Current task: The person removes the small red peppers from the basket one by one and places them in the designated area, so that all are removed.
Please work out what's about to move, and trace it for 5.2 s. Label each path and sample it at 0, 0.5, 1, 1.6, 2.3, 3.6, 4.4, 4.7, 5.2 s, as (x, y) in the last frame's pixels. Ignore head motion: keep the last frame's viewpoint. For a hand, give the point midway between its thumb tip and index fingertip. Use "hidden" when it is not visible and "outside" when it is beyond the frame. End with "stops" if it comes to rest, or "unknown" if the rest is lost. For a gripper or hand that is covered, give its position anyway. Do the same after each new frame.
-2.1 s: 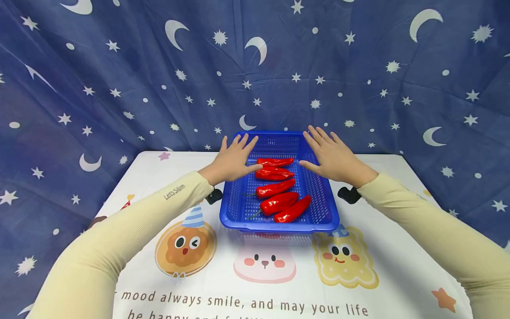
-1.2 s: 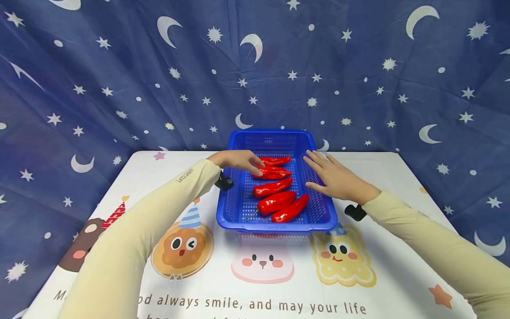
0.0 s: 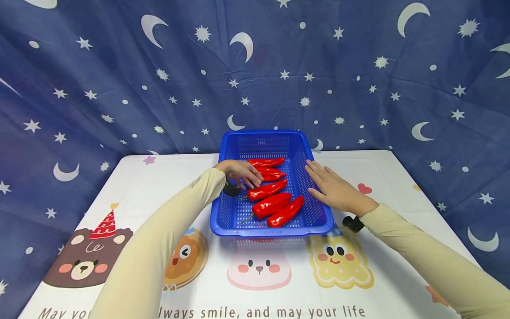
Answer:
red pepper: (266, 190) (266, 190) (266, 190) (268, 192) (269, 192) (269, 190) (272, 184) (273, 179) (274, 172)
left hand: (260, 181) (258, 187) (258, 192) (259, 193) (259, 196) (259, 191) (261, 182) (262, 179) (262, 173)

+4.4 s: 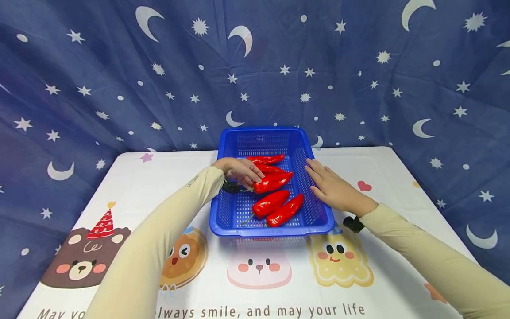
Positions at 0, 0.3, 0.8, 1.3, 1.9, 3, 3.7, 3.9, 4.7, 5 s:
red pepper: (272, 182) (273, 177) (273, 170) (265, 160) (243, 150) (201, 148) (187, 158) (185, 161) (183, 169) (184, 170)
left hand: (261, 180) (261, 177) (262, 171) (253, 164) (233, 158) (195, 158) (182, 166) (180, 169) (178, 176) (179, 176)

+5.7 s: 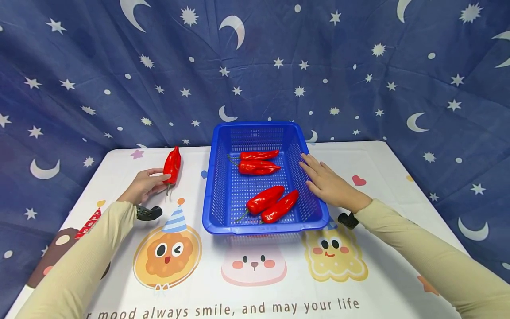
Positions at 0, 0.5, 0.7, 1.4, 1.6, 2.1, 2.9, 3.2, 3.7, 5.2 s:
left hand: (167, 173) (168, 174) (169, 174) (168, 175) (167, 175) (169, 177) (164, 175) (161, 172) (154, 163) (172, 148)

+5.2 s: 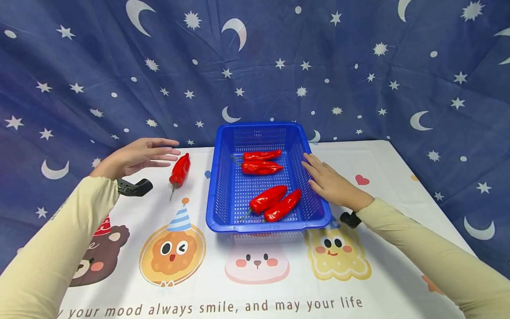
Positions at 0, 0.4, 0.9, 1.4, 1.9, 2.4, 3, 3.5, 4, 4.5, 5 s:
left hand: (176, 148) (188, 149) (199, 151) (212, 152) (228, 153) (245, 156) (263, 162) (266, 167) (268, 173) (266, 178) (266, 186)

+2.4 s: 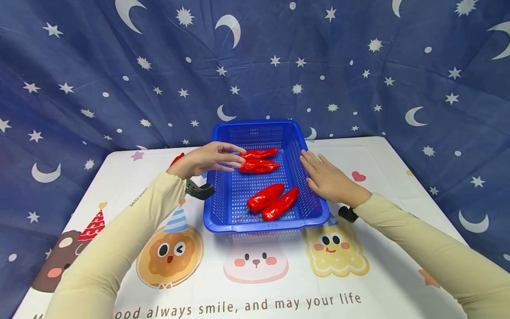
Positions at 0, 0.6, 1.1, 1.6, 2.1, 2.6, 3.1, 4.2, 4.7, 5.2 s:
left hand: (241, 155) (260, 160) (263, 165) (265, 171) (264, 177) (263, 185) (263, 189) (266, 192) stops

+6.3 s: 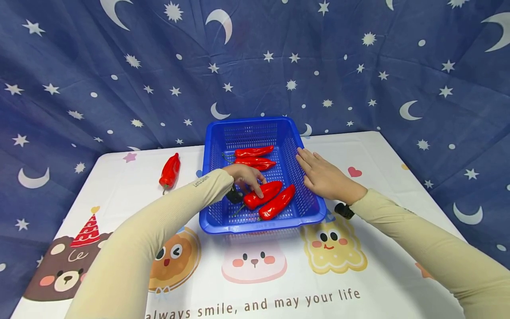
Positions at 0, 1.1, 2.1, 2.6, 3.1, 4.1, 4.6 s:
red pepper: (263, 194) (268, 178) (266, 157) (263, 153) (257, 148) (239, 149) (222, 147)
left hand: (263, 193) (267, 175) (264, 155) (260, 150) (254, 146) (235, 147) (218, 146)

